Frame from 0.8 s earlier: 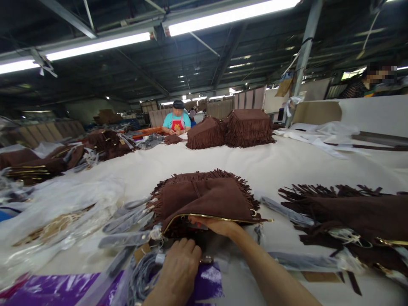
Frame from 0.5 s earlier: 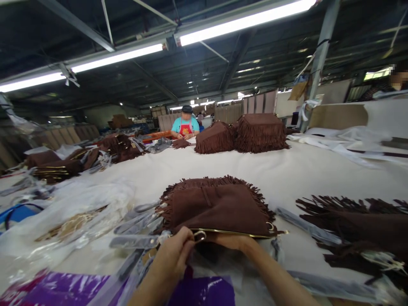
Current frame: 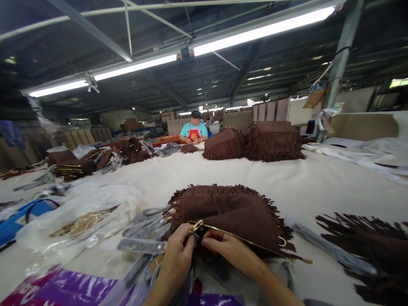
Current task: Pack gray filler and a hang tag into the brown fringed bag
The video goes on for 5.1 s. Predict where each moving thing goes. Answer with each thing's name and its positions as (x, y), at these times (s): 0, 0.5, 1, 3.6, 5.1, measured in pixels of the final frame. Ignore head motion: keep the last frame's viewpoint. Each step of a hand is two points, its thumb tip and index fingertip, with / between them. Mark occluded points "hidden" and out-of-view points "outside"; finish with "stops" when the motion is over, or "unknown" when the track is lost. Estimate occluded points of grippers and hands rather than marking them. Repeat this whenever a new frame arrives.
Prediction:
left hand: (195, 235)/(202, 237) (194, 241)/(204, 231) (200, 236)/(204, 244) (202, 230)/(202, 231) (183, 241)/(192, 229)
right hand: (204, 242)/(206, 250) (204, 244)/(207, 252) (202, 234)/(202, 241) unknown

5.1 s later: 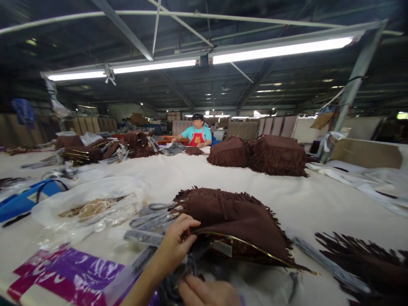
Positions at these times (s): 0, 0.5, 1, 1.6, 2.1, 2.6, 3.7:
brown fringed bag: (231, 224) (228, 223) (230, 223) (227, 223) (226, 225) (250, 288) (278, 303)
coiled gray plastic-wrapped strap: hidden hidden (222, 259) hidden hidden (235, 300) hidden
left hand: (193, 236)/(201, 227) (203, 240)/(215, 233) (207, 227)/(216, 222) (209, 240)/(218, 234) (209, 239)/(218, 227) (222, 248)/(231, 227) (297, 216)/(317, 201)

